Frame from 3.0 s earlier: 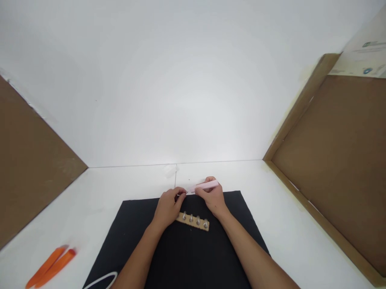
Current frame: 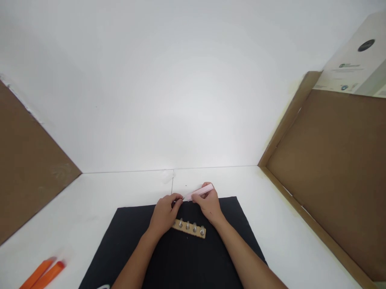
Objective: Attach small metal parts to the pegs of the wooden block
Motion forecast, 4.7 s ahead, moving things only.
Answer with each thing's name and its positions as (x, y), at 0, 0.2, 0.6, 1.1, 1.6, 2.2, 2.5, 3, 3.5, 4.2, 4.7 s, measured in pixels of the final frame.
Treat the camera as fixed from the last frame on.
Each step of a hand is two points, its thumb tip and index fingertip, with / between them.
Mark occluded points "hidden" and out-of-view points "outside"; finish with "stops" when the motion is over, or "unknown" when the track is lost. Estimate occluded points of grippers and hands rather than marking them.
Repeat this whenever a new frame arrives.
small metal nail-tip holder: (182, 198) (182, 199) (182, 198) (182, 199) (183, 199) (182, 199) (181, 199) (181, 199) (173, 207) (178, 220) (176, 222)
left hand: (181, 199)/(184, 201) (181, 199)/(184, 200) (181, 199)/(183, 201) (181, 199)/(183, 200) (181, 199)/(184, 201) (181, 199)/(183, 200) (181, 199)/(183, 200) (180, 199)/(182, 199) (174, 205)/(174, 210) (174, 219)/(175, 220) (174, 226)/(176, 216)

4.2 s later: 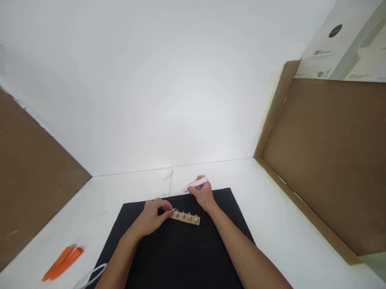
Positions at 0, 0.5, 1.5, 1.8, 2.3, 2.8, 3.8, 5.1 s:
wooden strip with pegs: (184, 218) (184, 218) (183, 202) stops
small metal nail-tip holder: (173, 210) (172, 213) (173, 197) (173, 197) (173, 197) (173, 197) hidden hidden
small metal nail-tip holder: (177, 214) (177, 214) (177, 214) (177, 214) (177, 214) (179, 196) (178, 196) (172, 195)
left hand: (172, 211)/(173, 212) (172, 217)/(174, 208) (183, 225)/(182, 203) (184, 223)/(182, 200) (184, 214)/(181, 195) (181, 206)/(182, 196) (180, 198)/(178, 195) (177, 196)/(180, 196)
right hand: (190, 188)/(198, 183) (190, 188)/(198, 182) (190, 186)/(198, 180) (190, 186)/(197, 180) (190, 186)/(197, 180) (191, 185)/(198, 180) (194, 181)/(203, 176) (191, 187)/(199, 182)

